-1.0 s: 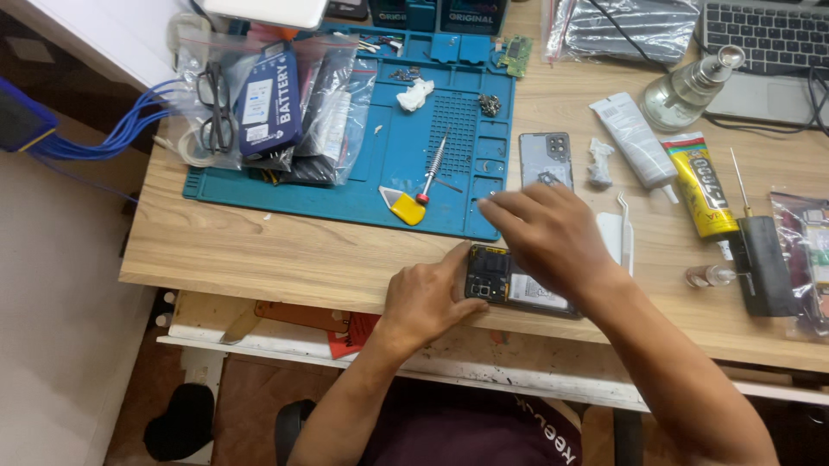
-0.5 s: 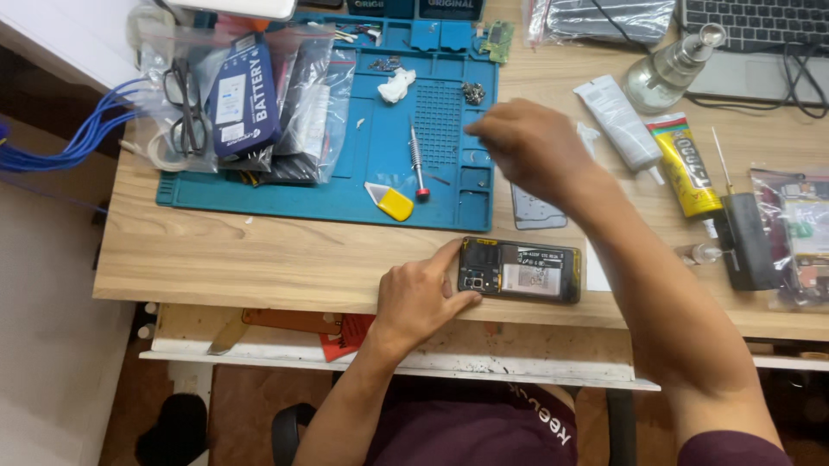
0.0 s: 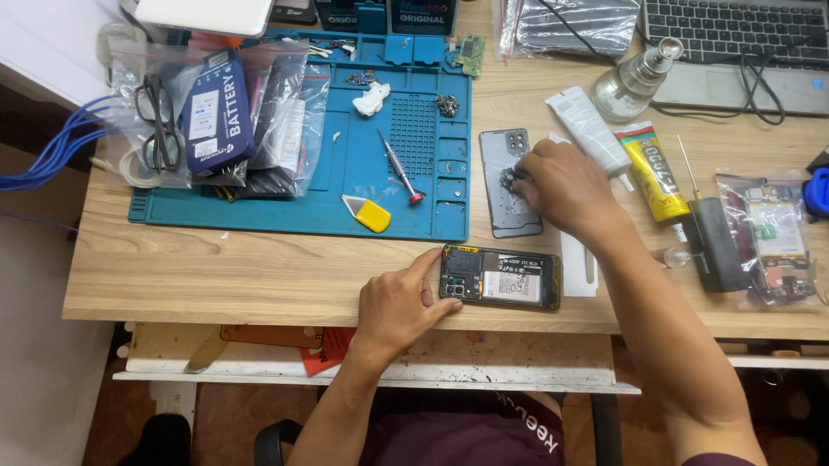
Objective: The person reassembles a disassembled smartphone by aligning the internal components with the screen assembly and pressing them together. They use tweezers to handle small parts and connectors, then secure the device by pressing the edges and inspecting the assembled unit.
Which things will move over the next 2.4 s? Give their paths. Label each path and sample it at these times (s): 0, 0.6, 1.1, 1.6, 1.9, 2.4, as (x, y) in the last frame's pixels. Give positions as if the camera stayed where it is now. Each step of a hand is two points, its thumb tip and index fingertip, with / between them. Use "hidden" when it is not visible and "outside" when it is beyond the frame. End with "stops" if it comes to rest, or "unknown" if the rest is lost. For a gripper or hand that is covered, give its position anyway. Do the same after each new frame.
small black camera lens bracket: (509, 179) (513, 174) (514, 177) (498, 193) (493, 193) (494, 233)
left hand: (460, 309)/(440, 255) (459, 308)/(439, 258) (459, 303)/(440, 259) (496, 198)/(498, 194) (489, 197)/(491, 188) (488, 240)/(492, 227)
right hand: (522, 191)/(526, 182) (519, 189)/(519, 164) (520, 182)/(517, 174) (509, 197)/(506, 187) (525, 194)/(524, 178) (512, 237)/(507, 228)

